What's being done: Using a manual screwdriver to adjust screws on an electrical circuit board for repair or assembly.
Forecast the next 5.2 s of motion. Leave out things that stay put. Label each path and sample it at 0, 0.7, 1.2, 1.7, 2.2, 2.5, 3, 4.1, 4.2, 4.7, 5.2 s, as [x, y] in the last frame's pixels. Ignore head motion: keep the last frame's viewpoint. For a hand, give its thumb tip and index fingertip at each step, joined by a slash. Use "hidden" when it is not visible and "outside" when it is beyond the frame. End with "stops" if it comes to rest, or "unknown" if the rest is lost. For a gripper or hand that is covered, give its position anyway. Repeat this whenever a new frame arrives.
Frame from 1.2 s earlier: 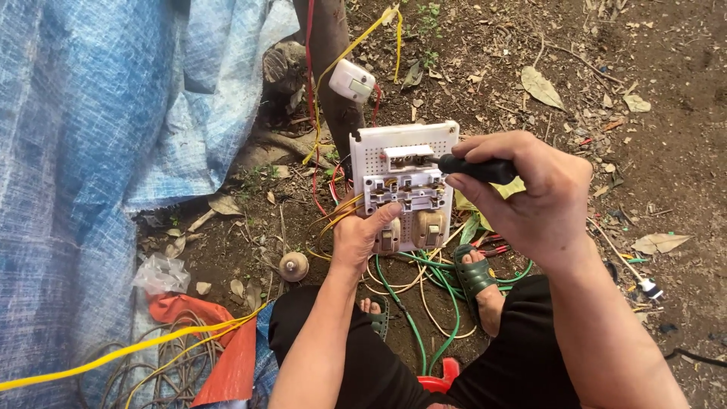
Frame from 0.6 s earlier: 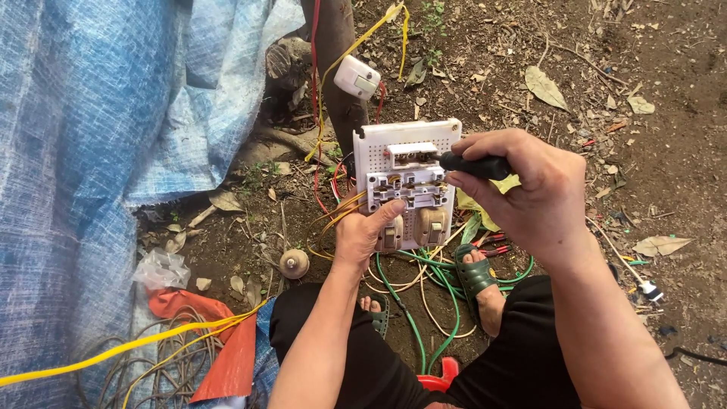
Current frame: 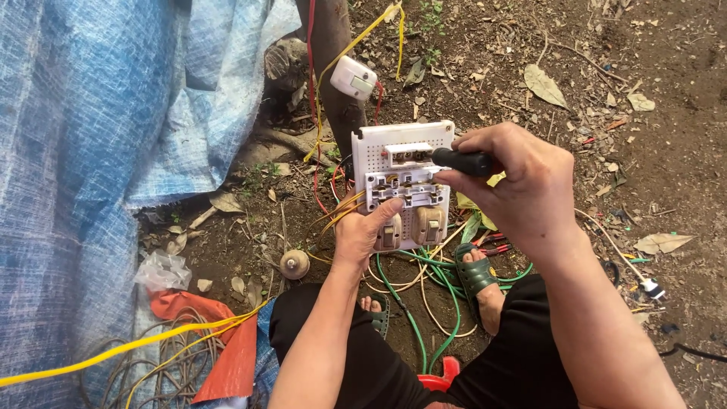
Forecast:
white electrical switch board: [404, 184] [404, 184] [402, 185] [403, 186] [399, 183] [398, 181] [393, 176] [390, 173] stops
black-handled screwdriver: [457, 160] [458, 156] [458, 159] [456, 161] [452, 159] [455, 155] [508, 145] [459, 172] [451, 177] [442, 180] [449, 178]
left hand: [399, 206]/[386, 185] [398, 206]/[387, 185] [397, 206]/[385, 187] [397, 206]/[385, 185] [396, 205]/[385, 189] [394, 204]/[382, 185] [389, 206]/[375, 179] [353, 194]/[367, 177] stops
right hand: [442, 174]/[468, 149] [455, 174]/[462, 148] [456, 175]/[464, 140] [455, 174]/[464, 155] [453, 173]/[465, 152] [456, 166]/[468, 145] [514, 159]/[547, 123] [463, 182]/[478, 155] [453, 189]/[467, 163] [446, 198]/[462, 175] [456, 199]/[476, 176]

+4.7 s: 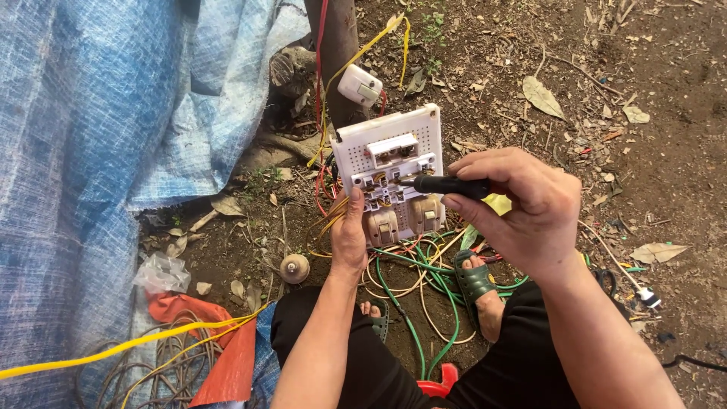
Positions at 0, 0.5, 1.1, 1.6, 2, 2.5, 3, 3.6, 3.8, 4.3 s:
white electrical switch board: [391, 176] [388, 176] [389, 176] [388, 175] [388, 177] [385, 176] [378, 173] stops
black-handled screwdriver: [444, 185] [451, 184] [441, 174] [431, 178] [422, 170] [423, 173] [431, 177] [428, 162] [435, 164] [434, 171]
right hand: [447, 202]/[463, 180] [458, 204]/[477, 182] [447, 195]/[464, 177] [432, 201]/[453, 186] [453, 207]/[449, 199] [444, 201]/[433, 185] [442, 206]/[434, 169] [450, 180]/[443, 161] [442, 175]/[447, 152] [423, 194]/[436, 164]

